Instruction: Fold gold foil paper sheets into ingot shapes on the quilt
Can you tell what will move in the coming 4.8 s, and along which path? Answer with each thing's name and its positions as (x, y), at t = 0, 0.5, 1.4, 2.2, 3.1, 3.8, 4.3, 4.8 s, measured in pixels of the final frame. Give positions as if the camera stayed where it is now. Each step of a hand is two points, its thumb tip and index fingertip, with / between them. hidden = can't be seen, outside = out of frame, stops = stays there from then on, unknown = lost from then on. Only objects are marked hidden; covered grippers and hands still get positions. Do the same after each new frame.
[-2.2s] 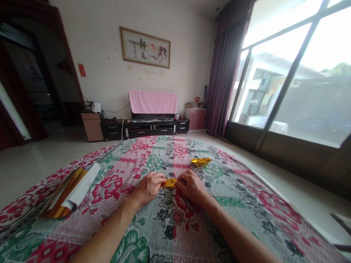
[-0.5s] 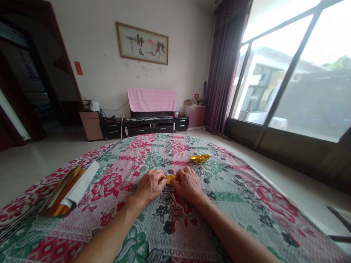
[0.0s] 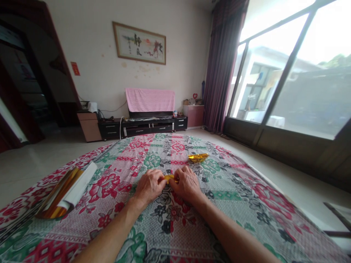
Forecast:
left hand: (166, 180)/(163, 182) (157, 180)/(163, 180) (157, 180)/(163, 182) (160, 179)/(163, 181) (157, 180)/(165, 180) stops
right hand: (172, 179)/(176, 179) (173, 178)/(176, 178) (174, 186)/(162, 182) (176, 185)/(164, 183) (176, 184)/(167, 184) (179, 177)/(175, 177) (180, 178)/(179, 176) (182, 177)/(178, 177)

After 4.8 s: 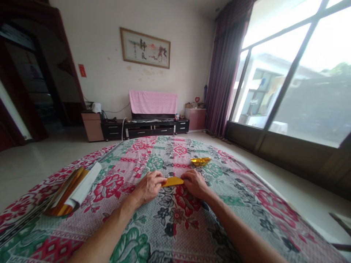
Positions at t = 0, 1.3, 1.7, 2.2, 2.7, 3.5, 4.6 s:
gold foil paper ingot: (173, 181) (165, 169) (166, 172) (166, 174) (167, 174) (163, 176) (165, 174)
left hand: (159, 183)/(167, 182) (161, 175)/(164, 177) (164, 177)/(165, 169) (164, 174)/(166, 169) (164, 174)/(166, 169) (163, 174)/(166, 167) (163, 178)/(165, 171)
right hand: (185, 180)/(180, 179) (171, 171)/(170, 166) (171, 175)/(167, 172) (171, 174)/(168, 174) (168, 178)/(167, 172) (174, 172)/(169, 168) (172, 175)/(170, 171)

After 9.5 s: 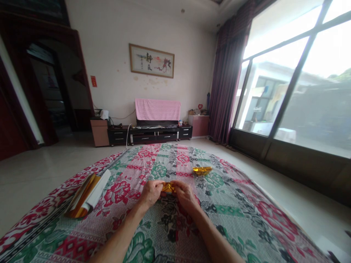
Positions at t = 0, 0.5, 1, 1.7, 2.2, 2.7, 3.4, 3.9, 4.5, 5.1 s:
left hand: (161, 185)/(165, 181) (162, 185)/(165, 181) (163, 185)/(166, 181) (163, 186)/(166, 181) (163, 187)/(167, 184) (163, 188)/(166, 185) (163, 187)/(166, 187) (164, 187)/(166, 189) (162, 184)/(164, 179) (162, 184)/(164, 179)

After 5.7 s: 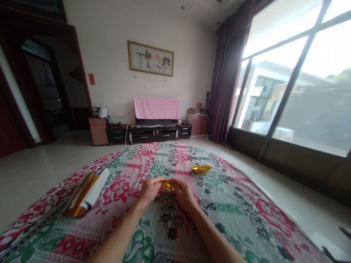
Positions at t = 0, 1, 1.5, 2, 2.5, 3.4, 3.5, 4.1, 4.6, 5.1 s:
gold foil paper ingot: (167, 186) (167, 186) (167, 184) (165, 184) (168, 182) (176, 180) (177, 179) (203, 173) stops
left hand: (161, 182)/(163, 178) (161, 185)/(164, 187) (162, 180)/(162, 186) (156, 175)/(156, 182) (161, 177)/(160, 183) (163, 181)/(167, 181) (167, 181)/(170, 180) (194, 174)/(197, 174) (197, 172)/(200, 173) (198, 172)/(201, 173)
right hand: (173, 182)/(168, 180) (178, 182)/(174, 179) (177, 184)/(172, 180) (176, 184)/(172, 179) (178, 183)/(174, 179) (189, 182)/(186, 173) (192, 181)/(189, 174) (213, 177)/(211, 171) (214, 179)/(210, 174) (211, 181)/(207, 177)

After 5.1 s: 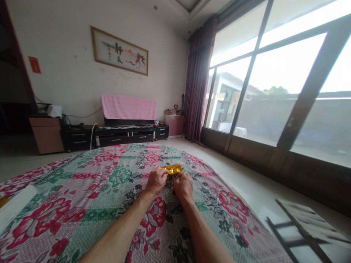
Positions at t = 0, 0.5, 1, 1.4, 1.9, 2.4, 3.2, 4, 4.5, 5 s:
left hand: (166, 173)/(170, 173) (165, 172)/(168, 172) (165, 172)/(168, 172) (165, 172)/(168, 172) (163, 174)/(167, 169) (163, 174)/(167, 168) (124, 194)/(131, 193) (17, 199)/(29, 188) unknown
right hand: (180, 179)/(176, 176) (180, 180)/(176, 176) (180, 180)/(177, 176) (180, 180)/(177, 176) (180, 180)/(177, 176) (181, 179)/(178, 175) (144, 188)/(138, 187) (65, 215)/(53, 209) outside unknown

